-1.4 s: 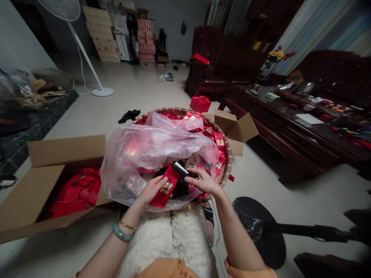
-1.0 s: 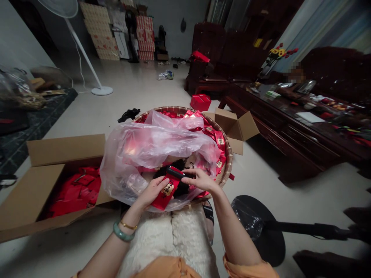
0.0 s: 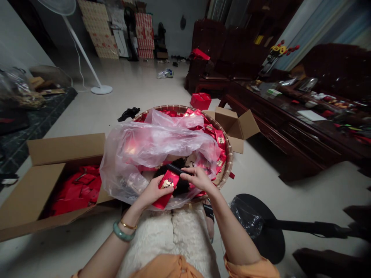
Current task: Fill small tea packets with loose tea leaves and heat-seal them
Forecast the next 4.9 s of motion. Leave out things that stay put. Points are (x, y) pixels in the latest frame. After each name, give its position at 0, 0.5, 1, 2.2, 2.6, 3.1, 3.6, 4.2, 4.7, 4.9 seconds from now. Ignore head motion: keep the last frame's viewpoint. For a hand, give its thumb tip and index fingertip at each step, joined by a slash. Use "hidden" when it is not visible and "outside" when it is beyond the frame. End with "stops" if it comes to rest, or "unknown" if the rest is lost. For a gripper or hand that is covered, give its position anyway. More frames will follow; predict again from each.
red tea packet: (166, 190) (166, 190) (166, 190) (165, 188) (176, 168) hidden hidden hidden hidden hidden
black handheld heat sealer: (184, 174) (185, 174) (184, 174) (202, 175) (202, 175) (202, 175) (198, 177) (202, 169) (203, 167) (201, 170)
pile of loose dark tea leaves: (181, 186) (181, 186) (181, 186) (181, 186) (181, 186) (181, 186) (181, 186) (176, 181) (173, 181) (172, 181)
left hand: (176, 189)/(173, 181) (176, 188)/(173, 181) (176, 188)/(173, 181) (174, 170)/(173, 173) (161, 160)/(165, 157) (150, 157)/(148, 149) (156, 174)/(158, 170) (174, 176)/(176, 165) unknown
right hand: (180, 176)/(177, 173) (180, 176)/(178, 172) (180, 176)/(178, 172) (176, 173)/(174, 175) (193, 163)/(193, 163) (199, 152)/(198, 149) (191, 175)/(192, 164) (202, 173)/(205, 165) (202, 173)/(206, 162) (200, 175)/(204, 163)

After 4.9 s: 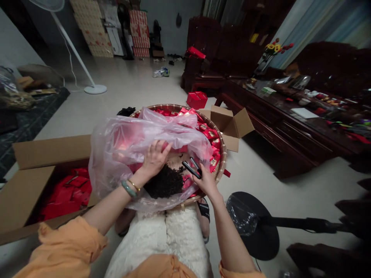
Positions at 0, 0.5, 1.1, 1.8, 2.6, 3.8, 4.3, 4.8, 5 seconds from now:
black handheld heat sealer: (194, 170) (197, 167) (199, 166) (196, 170) (193, 175) (185, 181) stops
large pink translucent plastic bag: (148, 151) (140, 152) (150, 150) (147, 153) (147, 153) (147, 153) (148, 154) (158, 148) (163, 150)
pile of loose dark tea leaves: (164, 182) (164, 182) (164, 182) (174, 179) (169, 182) (159, 182) (152, 190) stops
left hand: (166, 156)/(172, 146) (152, 137)/(155, 134) (149, 134)/(148, 121) (188, 183)/(188, 170) (156, 193)/(166, 173) (156, 194)/(156, 171) (148, 191)/(151, 186) (135, 167)/(124, 157) (158, 182)/(163, 167)
right hand: (193, 175)/(197, 163) (197, 173)/(203, 159) (198, 172)/(204, 158) (196, 175)/(200, 164) (191, 176)/(193, 166) (168, 191)/(169, 172) (178, 184)/(177, 176) (175, 189)/(174, 181) (175, 189)/(174, 183)

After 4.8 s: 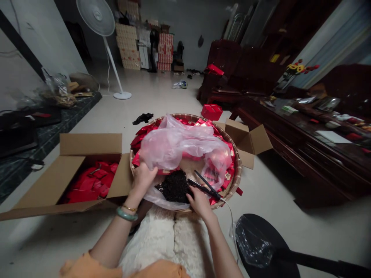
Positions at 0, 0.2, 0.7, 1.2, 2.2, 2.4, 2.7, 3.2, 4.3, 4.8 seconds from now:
pile of loose dark tea leaves: (175, 187) (175, 187) (175, 187) (174, 185) (181, 190) (182, 190) (183, 191) (178, 193) (182, 194) (180, 190)
left hand: (156, 166)/(148, 156) (174, 184)/(180, 171) (158, 162)/(158, 157) (169, 185)/(176, 177) (183, 203)/(184, 172) (184, 206)/(187, 179) (183, 204)/(186, 181) (180, 206)/(182, 178) (179, 200)/(181, 186) (178, 188)/(179, 179)
right hand: (188, 194)/(188, 187) (188, 195)/(187, 188) (183, 198)/(185, 183) (185, 192)/(186, 179) (195, 183)/(193, 179) (199, 180)/(197, 176) (193, 182)/(190, 177) (186, 189)/(179, 183) (184, 199)/(184, 190) (193, 192)/(189, 186)

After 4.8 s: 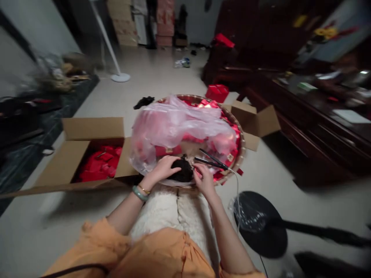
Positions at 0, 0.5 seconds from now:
right hand: (195, 172)/(192, 167) (227, 273)/outside

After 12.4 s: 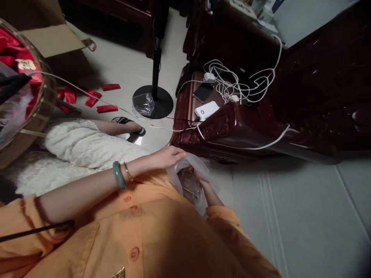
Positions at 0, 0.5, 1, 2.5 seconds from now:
small clear plastic bag: (189, 179) (192, 171) (191, 175) hidden
left hand: (187, 154)/(186, 160) (189, 152)/(186, 161) (184, 146)/(183, 155) outside

